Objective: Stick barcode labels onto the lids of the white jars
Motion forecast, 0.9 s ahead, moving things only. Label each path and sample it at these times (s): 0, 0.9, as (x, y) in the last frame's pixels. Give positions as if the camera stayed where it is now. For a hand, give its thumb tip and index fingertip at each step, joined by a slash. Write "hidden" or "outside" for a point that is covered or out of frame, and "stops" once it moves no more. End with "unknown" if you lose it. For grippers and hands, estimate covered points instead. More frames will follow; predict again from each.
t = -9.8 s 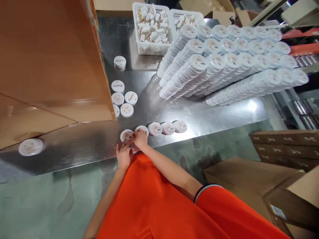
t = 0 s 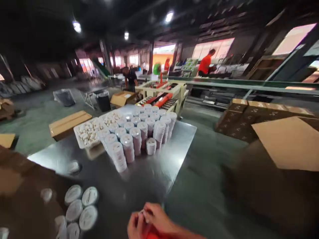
small barcode label strip: (142, 212) outside
right hand: (143, 206)/(144, 205) (148, 216)/(151, 220)

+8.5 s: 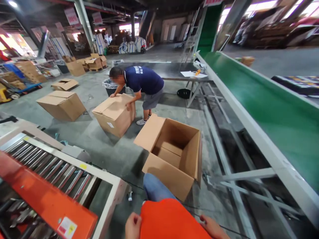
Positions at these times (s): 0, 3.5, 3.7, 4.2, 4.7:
right hand: (200, 223)/(201, 222) (129, 89)/(128, 91) (131, 81)/(129, 84) (129, 74)/(127, 74) (123, 76)/(123, 78)

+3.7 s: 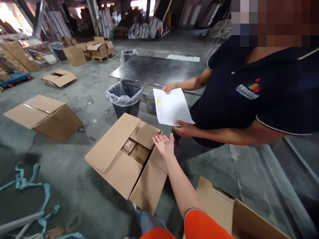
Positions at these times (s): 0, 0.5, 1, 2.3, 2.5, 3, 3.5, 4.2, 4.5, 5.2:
white paper sheet with yellow patch: (172, 107) (178, 109) (177, 130) (106, 230) (110, 229) (112, 219) (115, 226) (116, 228) (117, 228) (113, 237)
right hand: (170, 132)/(163, 134) (171, 119)/(166, 119) (163, 145)/(159, 144) (131, 198)/(131, 180) (132, 200)/(133, 183) (134, 201)/(136, 186) (137, 207)/(139, 192) (137, 209)/(138, 192) (138, 206)/(139, 194) (140, 206)/(139, 190)

